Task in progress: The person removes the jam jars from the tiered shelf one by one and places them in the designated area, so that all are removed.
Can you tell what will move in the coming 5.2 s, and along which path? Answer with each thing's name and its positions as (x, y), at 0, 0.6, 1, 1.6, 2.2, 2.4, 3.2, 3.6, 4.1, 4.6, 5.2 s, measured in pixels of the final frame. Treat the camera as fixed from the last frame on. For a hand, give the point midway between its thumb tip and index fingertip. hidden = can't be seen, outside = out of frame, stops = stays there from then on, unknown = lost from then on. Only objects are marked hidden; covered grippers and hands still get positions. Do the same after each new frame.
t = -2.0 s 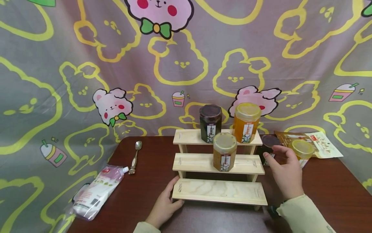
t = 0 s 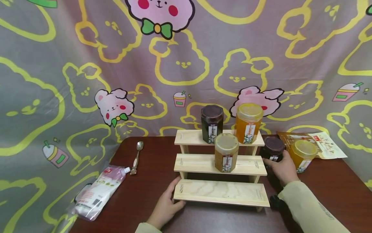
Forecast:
dark purple jam jar: (272, 150) (275, 152) (279, 152) (283, 152) (284, 153) (281, 154) (272, 156) (265, 155) (260, 154) stops
right hand: (272, 155) (272, 153) (277, 152) (281, 154) (281, 154) (279, 156) (270, 157) (263, 158) (258, 157) (257, 156) (260, 155)

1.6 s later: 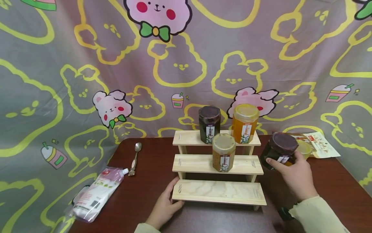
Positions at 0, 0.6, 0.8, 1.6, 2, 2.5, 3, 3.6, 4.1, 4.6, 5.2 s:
dark purple jam jar: (278, 151) (279, 152) (277, 153) (268, 155) (261, 155) (257, 153) stops
right hand: (276, 153) (277, 153) (275, 155) (266, 156) (260, 157) (255, 156) (254, 155) (257, 154) (281, 152) (293, 152) (301, 154)

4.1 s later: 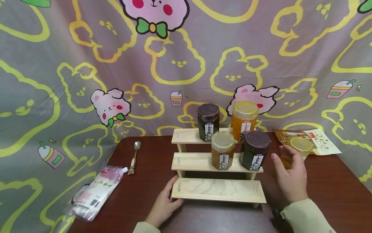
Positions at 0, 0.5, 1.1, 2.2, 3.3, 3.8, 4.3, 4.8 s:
yellow jam jar: (298, 151) (298, 151) (296, 152) (297, 159) (291, 175) (290, 180) (283, 186) (274, 192)
right hand: (280, 150) (293, 150) (301, 152) (296, 160) (288, 173) (284, 177) (278, 185) (268, 189)

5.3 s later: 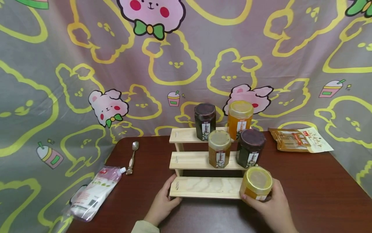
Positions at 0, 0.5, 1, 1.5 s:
yellow jam jar: (256, 186) (246, 183) (241, 181) (237, 179)
right hand: (252, 187) (242, 187) (236, 184) (234, 182)

